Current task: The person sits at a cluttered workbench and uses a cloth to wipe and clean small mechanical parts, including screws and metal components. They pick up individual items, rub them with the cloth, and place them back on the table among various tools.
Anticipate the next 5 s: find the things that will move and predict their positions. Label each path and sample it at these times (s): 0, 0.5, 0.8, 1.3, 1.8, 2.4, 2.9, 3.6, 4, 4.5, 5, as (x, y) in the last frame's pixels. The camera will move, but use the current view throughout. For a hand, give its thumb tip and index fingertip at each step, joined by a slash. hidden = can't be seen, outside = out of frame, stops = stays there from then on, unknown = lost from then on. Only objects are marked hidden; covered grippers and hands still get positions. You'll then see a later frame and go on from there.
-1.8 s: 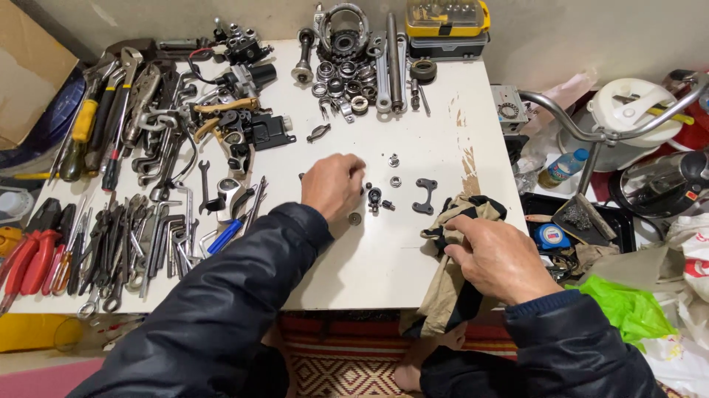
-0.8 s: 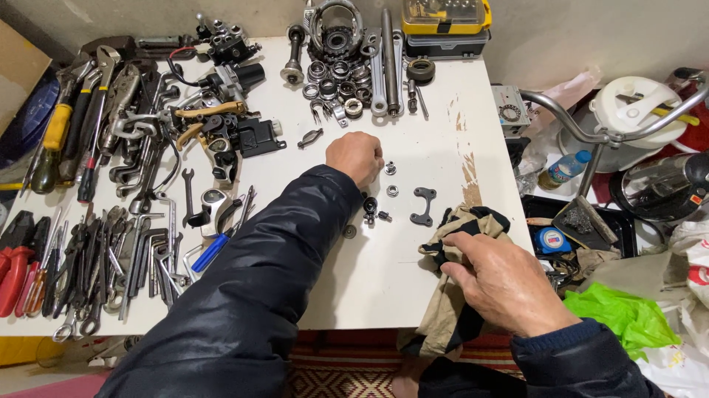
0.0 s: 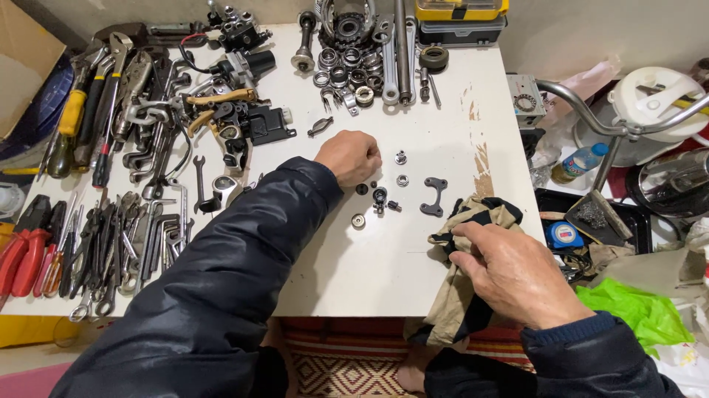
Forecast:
beige and black striped cloth: (460, 274) (457, 276) (458, 276) (459, 275) (464, 271) (467, 271) (522, 250) (537, 258) (526, 247) stops
left hand: (378, 161)/(374, 161) (381, 172)/(379, 172) (389, 175)/(388, 176) (392, 188)/(394, 190) (383, 170)/(387, 164) (332, 198)/(332, 194) (361, 230)/(352, 215) (360, 229)/(348, 220) (380, 198)/(372, 202) (398, 184)/(394, 183) (399, 183)/(395, 186)
right hand: (457, 253)/(451, 231) (455, 256)/(448, 231) (454, 255)/(448, 230) (456, 255)/(449, 230) (475, 264)/(478, 231) (495, 218)/(497, 216) (620, 184)/(624, 180) (647, 184)/(652, 178) (617, 179)/(626, 180) (606, 181)/(609, 176) (597, 181)/(602, 177)

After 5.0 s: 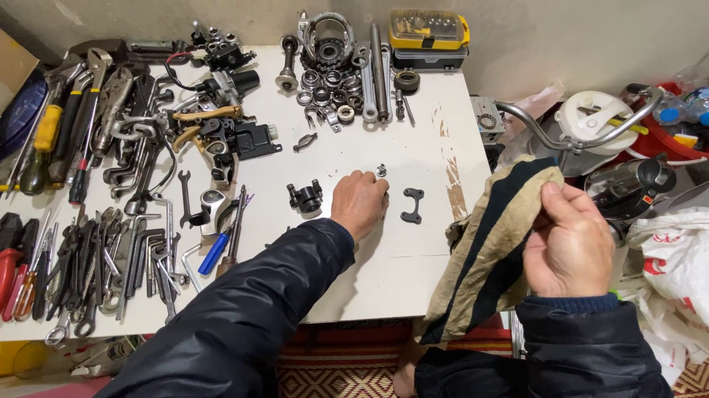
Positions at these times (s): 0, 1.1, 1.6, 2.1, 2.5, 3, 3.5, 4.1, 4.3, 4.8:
beige and black striped cloth: (493, 243) (438, 268) (429, 280) (432, 275) (429, 276) (427, 277) (404, 279) (416, 266) (404, 276) (410, 270)
small shiny silver ring: hidden hidden hidden (411, 227) (414, 236) (415, 241) (413, 236) (410, 231) (401, 224) hidden
left hand: (380, 194)/(377, 197) (412, 218)/(424, 220) (414, 227)/(421, 233) (404, 224)/(411, 219) (406, 236)/(412, 234) (408, 240)/(411, 236) (404, 227)/(404, 227) (399, 231)/(407, 230) (391, 220)/(403, 216) (401, 231)/(400, 231)
right hand: (547, 188)/(551, 184) (422, 231)/(423, 216) (416, 234)/(419, 220) (434, 232)/(434, 216) (428, 225)/(429, 214) (428, 230)/(432, 218) (401, 237)/(400, 225) (428, 223)/(435, 219) (412, 232)/(410, 222) (418, 225)/(415, 211)

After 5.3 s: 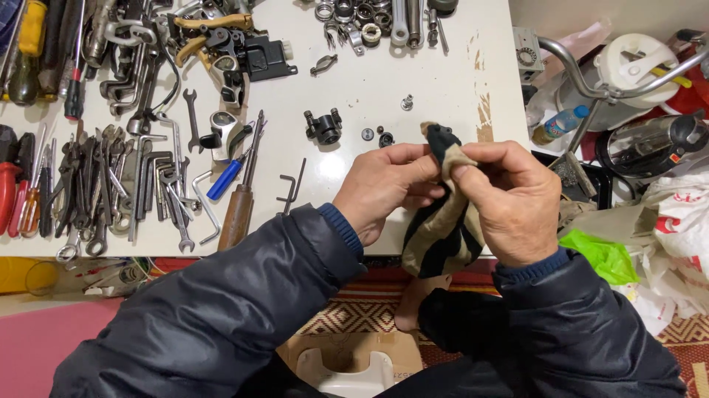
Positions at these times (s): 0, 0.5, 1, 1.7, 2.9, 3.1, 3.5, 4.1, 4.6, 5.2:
beige and black striped cloth: (445, 210) (448, 212) (449, 216) (448, 223) (454, 221) (454, 222) (449, 220) (446, 220) (448, 225) (445, 236)
left hand: (446, 155)/(442, 158) (455, 169)/(451, 157) (455, 177)/(454, 162) (447, 181)/(449, 169) (456, 194)/(455, 182) (458, 189)/(449, 179) (458, 192)/(452, 181) (444, 170)/(445, 175) (438, 165)/(444, 172) (438, 185)/(438, 188)
right hand: (454, 166)/(463, 151) (463, 165)/(468, 153) (465, 171)/(466, 157) (456, 182)/(459, 168) (468, 182)/(475, 175) (467, 181)/(473, 174) (465, 182)/(467, 170) (450, 172)/(454, 156) (453, 178)/(456, 159) (446, 194)/(449, 182)

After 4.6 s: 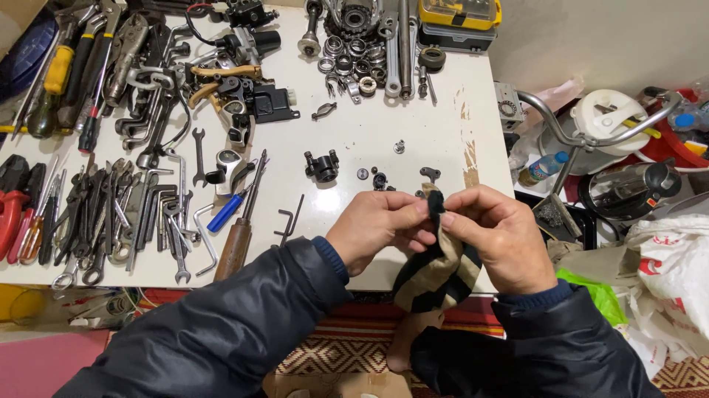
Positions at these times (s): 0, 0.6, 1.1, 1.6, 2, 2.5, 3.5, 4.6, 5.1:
beige and black striped cloth: (438, 260) (435, 271) (433, 270) (488, 238) (520, 236) (522, 236) (494, 243) stops
small shiny silver ring: hidden hidden hidden (392, 184) (408, 168) (414, 164) (413, 170) stops
left hand: (428, 205)/(433, 211) (428, 222)/(428, 226) (428, 225)/(433, 215) (398, 186)/(395, 173) (407, 172)/(404, 165) (411, 170)/(408, 170) (362, 208)/(352, 204) (362, 194)/(361, 187) (368, 175)/(357, 177)
right hand: (442, 217)/(444, 200) (436, 231)/(438, 220) (434, 233)/(438, 221) (571, 184)/(591, 172) (614, 179)/(634, 173) (596, 180)/(615, 172) (550, 182)/(561, 170) stops

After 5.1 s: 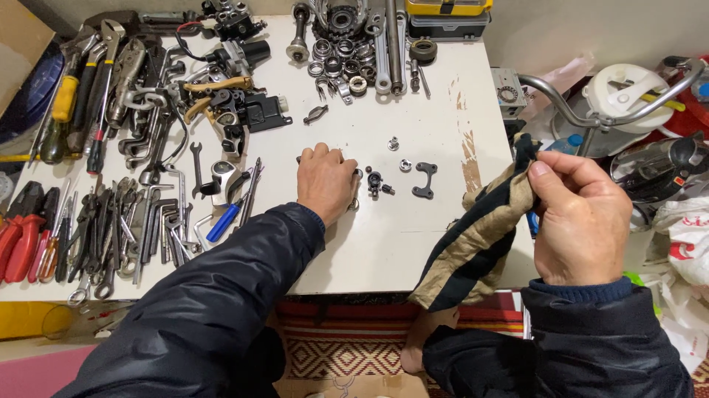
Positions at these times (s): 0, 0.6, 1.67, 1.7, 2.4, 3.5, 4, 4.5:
beige and black striped cloth: (479, 234) (475, 236) (432, 245) (431, 245) (430, 252) (415, 258) (411, 239) (409, 255)
left hand: (357, 174)/(346, 177) (356, 173)/(352, 175) (418, 209)/(424, 204) (417, 207)/(423, 203) (419, 207)/(425, 207) (410, 219)/(414, 213) (399, 207)/(405, 196) (390, 223)/(397, 221)
right hand: (533, 166)/(542, 154) (527, 171)/(537, 159) (440, 203)/(437, 190) (439, 203)/(437, 190) (436, 205)/(443, 190) (422, 214)/(424, 202) (419, 196)/(429, 180) (413, 208)/(419, 195)

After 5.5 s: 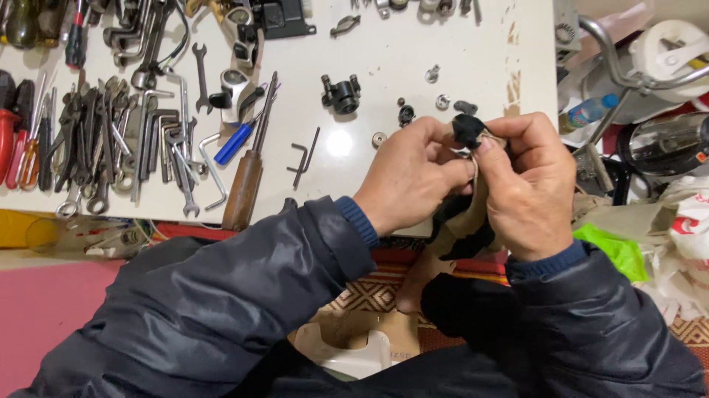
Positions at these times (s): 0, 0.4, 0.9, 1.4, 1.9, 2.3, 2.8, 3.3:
small flat grey metal disc: hidden hidden hidden (455, 143) (469, 150) (464, 147) (457, 143) (450, 139)
left hand: (469, 167)/(464, 148) (472, 173)/(459, 148) (450, 155)/(457, 146) (449, 146)/(459, 133) (464, 149)/(464, 146) (454, 152)/(460, 145) (456, 156)/(457, 146) (446, 140)/(454, 128)
right hand: (484, 141)/(487, 135) (484, 141)/(481, 127) (464, 148)/(468, 130) (502, 132)/(509, 111) (489, 137)/(486, 129) (469, 156)/(475, 138) (472, 150)/(476, 136) (500, 138)/(505, 122)

